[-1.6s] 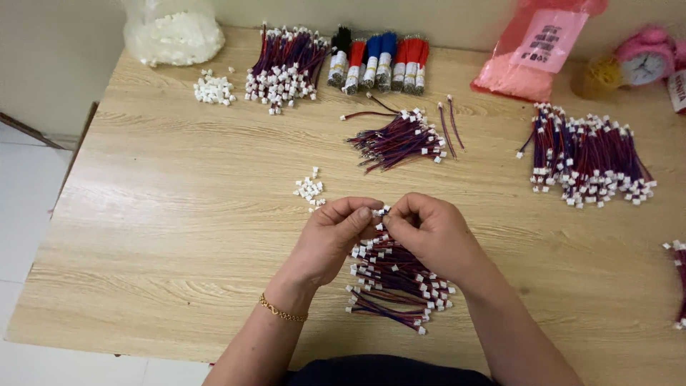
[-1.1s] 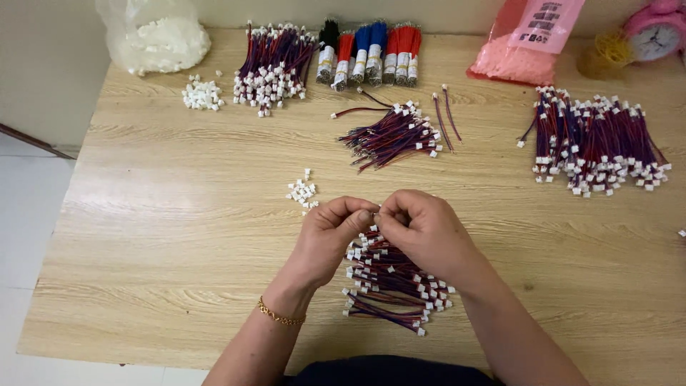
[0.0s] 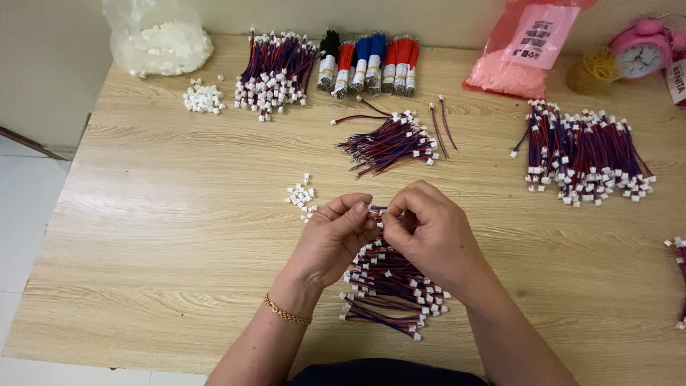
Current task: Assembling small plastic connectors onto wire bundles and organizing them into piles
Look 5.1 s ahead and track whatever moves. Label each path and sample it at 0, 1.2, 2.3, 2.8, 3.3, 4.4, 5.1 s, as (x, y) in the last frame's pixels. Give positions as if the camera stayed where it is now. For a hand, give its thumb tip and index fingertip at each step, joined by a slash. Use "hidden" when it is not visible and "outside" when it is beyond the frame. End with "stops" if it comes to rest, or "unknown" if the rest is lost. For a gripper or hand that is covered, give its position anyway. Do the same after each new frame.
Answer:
red and blue wire pair with white plug: hidden (411, 160) (408, 173) (408, 184) (391, 196) (386, 219) (389, 213)
left hand: (362, 206)/(370, 200) (374, 228)/(377, 221) (424, 176)/(431, 164) (363, 187)/(364, 190) (367, 191)/(374, 194) (359, 218)/(359, 221) (314, 179)/(302, 171)
right hand: (382, 216)/(391, 220) (431, 163)/(443, 158) (432, 180)/(425, 173) (458, 185)/(462, 171) (377, 193)/(382, 195) (378, 217)/(374, 212) (373, 214)/(373, 218)

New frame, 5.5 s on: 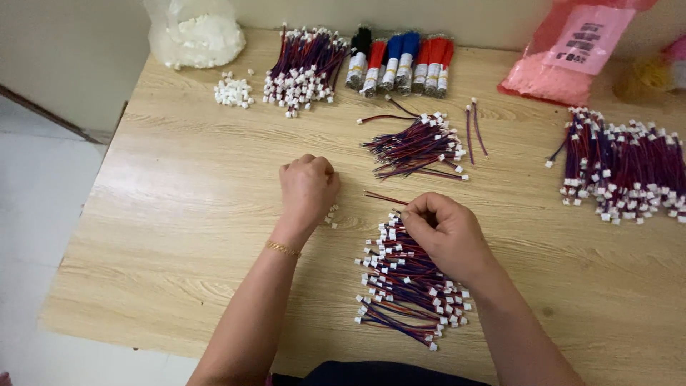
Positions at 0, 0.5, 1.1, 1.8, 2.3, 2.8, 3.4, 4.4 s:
left hand: (333, 179)/(330, 176) (385, 206)/(388, 196) (384, 208)/(394, 199) (385, 207)/(393, 200) (388, 203)/(398, 196) (391, 205)/(399, 198) (390, 198)/(397, 191) (391, 205)/(401, 197)
right hand: (406, 218)/(406, 221) (411, 220)/(415, 225) (407, 220)/(413, 227) (407, 212)/(411, 221) (409, 214)/(412, 221) (407, 212)/(414, 220) (410, 204)/(407, 204) (417, 216)/(423, 225)

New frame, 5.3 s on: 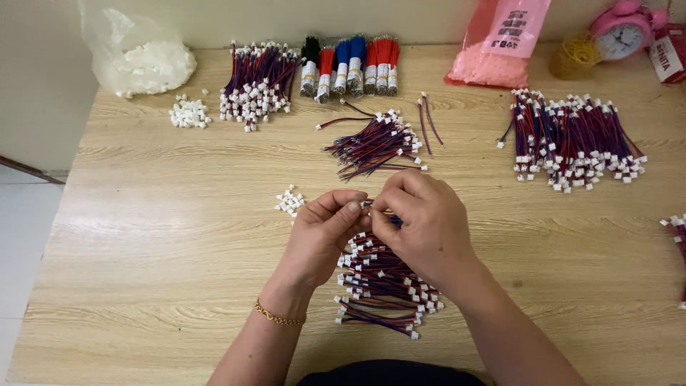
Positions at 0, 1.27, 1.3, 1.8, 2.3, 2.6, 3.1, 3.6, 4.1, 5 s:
red and blue wire pair with white plug: hidden (379, 197) (380, 197) (380, 198) (385, 190) (395, 185) (391, 199) (389, 195) (391, 193) (386, 213)
left hand: (356, 204)/(363, 198) (384, 204)/(385, 186) (387, 203)/(387, 189) (391, 203)/(400, 198) (364, 195)/(373, 197) (350, 196)/(356, 195) (370, 202)/(376, 205) (363, 196)/(368, 194) (360, 190)/(366, 192) (359, 215)/(361, 212)
right hand: (375, 204)/(381, 213) (403, 205)/(406, 197) (404, 206)/(408, 197) (398, 203)/(393, 192) (433, 185)/(427, 174) (445, 180)/(449, 155) (381, 202)/(381, 201) (380, 199)/(385, 199) (381, 195)/(381, 196) (378, 216)/(376, 213)

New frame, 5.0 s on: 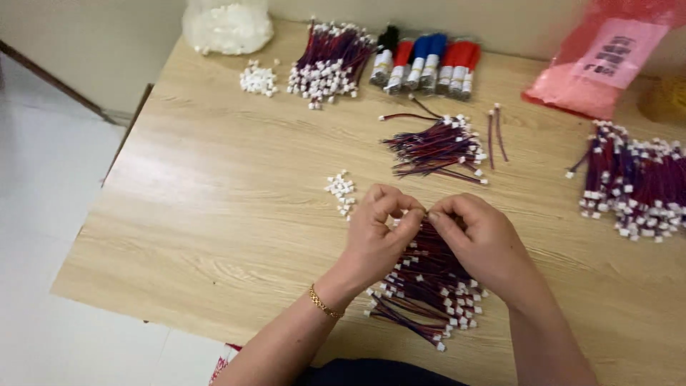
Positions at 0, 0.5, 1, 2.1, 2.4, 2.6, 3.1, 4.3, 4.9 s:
red and blue wire pair with white plug: (442, 217) (435, 211) (442, 209) (452, 213) (448, 212) (447, 210) (442, 204) (446, 199) (448, 200)
small white plastic connector: hidden hidden (370, 166) (419, 201) (422, 202) (423, 201) (414, 191) (420, 189) (422, 190)
left hand: (417, 212)/(420, 210) (349, 170)/(337, 162) (367, 171)/(367, 168) (412, 191)/(419, 193) (420, 195)/(422, 197) (421, 197)/(422, 200) (411, 181)/(414, 178) (415, 180)/(418, 176) (419, 184)/(418, 177)
right hand: (434, 217)/(431, 214) (417, 211)/(416, 215) (427, 207)/(426, 214) (434, 209)/(439, 218) (435, 206)/(441, 216) (435, 203)/(438, 213) (435, 205)/(432, 200) (444, 191)/(449, 202) (447, 192)/(454, 203)

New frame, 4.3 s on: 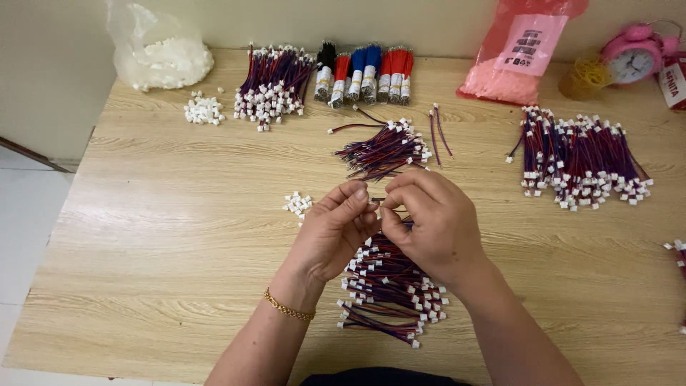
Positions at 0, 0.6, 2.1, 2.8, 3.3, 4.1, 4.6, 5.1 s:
red and blue wire pair with white plug: hidden hidden (409, 175) (421, 164) (419, 178) (411, 189) (407, 193) (394, 208)
left hand: (362, 192)/(365, 187) (368, 194)/(367, 188) (372, 223)/(373, 212) (428, 169)/(433, 164) (369, 186)/(375, 191) (361, 181)/(370, 173) (372, 188)/(376, 189) (365, 207)/(364, 211)
right hand: (386, 200)/(391, 210) (391, 199)/(397, 209) (432, 186)/(437, 180) (440, 167)/(437, 169) (471, 165)/(469, 173) (400, 196)/(399, 196) (396, 195)/(398, 196) (382, 206)/(379, 205)

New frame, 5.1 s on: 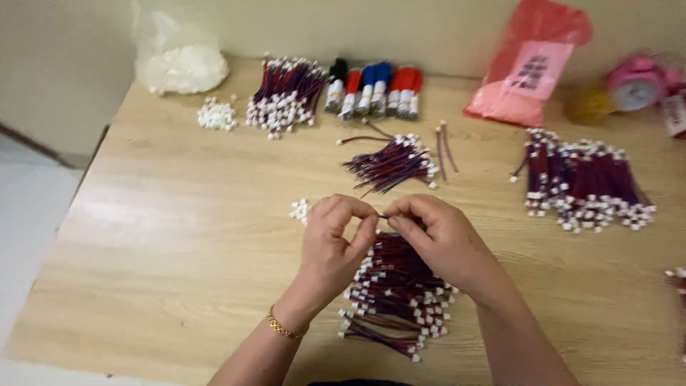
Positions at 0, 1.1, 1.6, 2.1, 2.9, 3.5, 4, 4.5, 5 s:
small white plastic connector: hidden hidden (346, 206) (369, 217) (375, 223) (368, 208) (375, 210) (377, 213) (380, 215)
left hand: (375, 217)/(374, 221) (313, 212)/(309, 211) (341, 209)/(345, 202) (361, 210)/(373, 210) (369, 215)/(379, 213) (364, 202)/(373, 200) (371, 203)/(376, 194) (371, 207)/(373, 196) (375, 208)/(376, 197)
right hand: (391, 217)/(387, 216) (392, 231)/(390, 235) (394, 225)/(394, 230) (385, 226)/(389, 235) (383, 228)/(391, 233) (382, 216)/(375, 214) (390, 222)/(395, 226) (396, 221)/(401, 229) (399, 217)/(402, 229)

